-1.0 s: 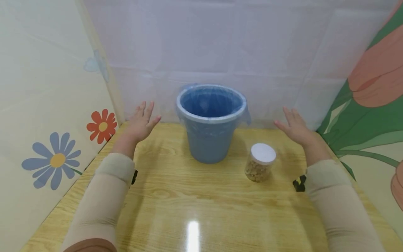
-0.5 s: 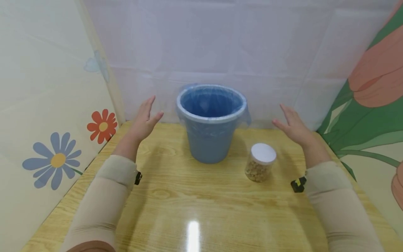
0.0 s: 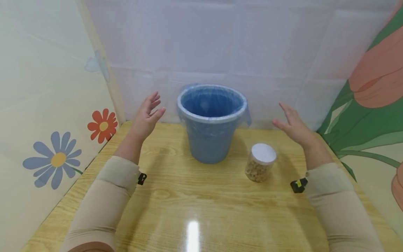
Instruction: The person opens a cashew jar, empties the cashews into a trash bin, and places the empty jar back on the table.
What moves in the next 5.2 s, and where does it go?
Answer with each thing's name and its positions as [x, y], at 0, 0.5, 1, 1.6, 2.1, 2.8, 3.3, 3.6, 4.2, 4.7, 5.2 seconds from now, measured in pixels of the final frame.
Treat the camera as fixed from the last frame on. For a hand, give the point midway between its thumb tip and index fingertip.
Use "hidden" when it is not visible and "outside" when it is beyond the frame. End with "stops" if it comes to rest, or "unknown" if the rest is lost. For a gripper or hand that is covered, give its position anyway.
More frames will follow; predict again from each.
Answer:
left hand: [155, 100] [165, 101] [179, 106] [199, 116] [217, 128] [232, 140] [239, 145] [242, 145] [242, 147] [245, 150] [247, 153]
right hand: [270, 111] [267, 114] [266, 117] [265, 124] [265, 128] [265, 135] [265, 139] [264, 142] [263, 148] [260, 152] [259, 156]

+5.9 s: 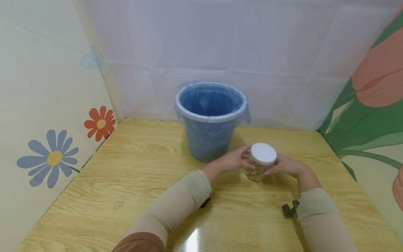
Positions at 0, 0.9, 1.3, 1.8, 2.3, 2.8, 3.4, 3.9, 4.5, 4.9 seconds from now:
clear plastic cashew jar: [259, 168] [258, 166] [259, 161] [256, 157] [254, 155] [253, 152] [253, 152] [252, 154] [252, 158] [252, 157]
white round jar lid: [263, 153] [263, 150] [264, 145] [261, 140] [258, 137] [255, 134] [255, 134] [253, 135] [251, 140] [250, 139]
left hand: [248, 156] [247, 154] [249, 149] [246, 144] [243, 143] [240, 141] [240, 140] [240, 134] [243, 139] [243, 139]
right hand: [256, 162] [256, 158] [257, 154] [254, 150] [250, 149] [247, 147] [247, 146] [247, 148] [246, 151] [244, 151]

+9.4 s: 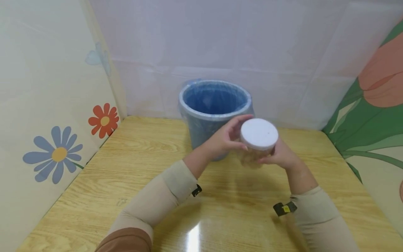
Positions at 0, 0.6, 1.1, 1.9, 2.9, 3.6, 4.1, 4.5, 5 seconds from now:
clear plastic cashew jar: [257, 152] [256, 161] [256, 154] [257, 147] [256, 162] [258, 152] [258, 147] [261, 148] [261, 154]
white round jar lid: [259, 133] [258, 141] [258, 135] [260, 130] [257, 141] [259, 134] [260, 129] [264, 128] [263, 134]
left hand: [243, 132] [246, 136] [246, 134] [248, 129] [246, 139] [248, 133] [251, 129] [249, 129] [246, 132]
right hand: [250, 145] [251, 153] [250, 149] [251, 141] [251, 152] [251, 145] [251, 139] [254, 140] [255, 146]

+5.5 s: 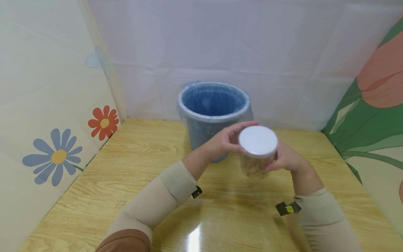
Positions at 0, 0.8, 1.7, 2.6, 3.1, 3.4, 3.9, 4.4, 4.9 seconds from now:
clear plastic cashew jar: [257, 161] [256, 147] [258, 156] [256, 155] [256, 153] [256, 152] [268, 142] [277, 136] [278, 135]
white round jar lid: [258, 141] [258, 129] [260, 136] [256, 134] [256, 132] [254, 130] [251, 136] [250, 146] [251, 157]
left hand: [246, 137] [246, 128] [242, 129] [246, 133] [246, 132] [245, 130] [242, 136] [241, 146] [242, 157]
right hand: [252, 153] [249, 141] [252, 149] [249, 147] [248, 145] [248, 145] [257, 141] [269, 134] [270, 134]

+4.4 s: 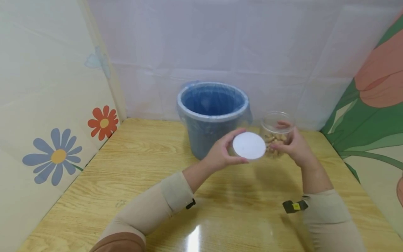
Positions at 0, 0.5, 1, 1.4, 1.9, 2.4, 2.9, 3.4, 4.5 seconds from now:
white round jar lid: [249, 146] [250, 156] [248, 161] [247, 171] [241, 181] [240, 186] stops
left hand: [240, 146] [241, 156] [240, 160] [240, 170] [236, 178] [232, 186] [230, 184] [230, 184] [230, 158]

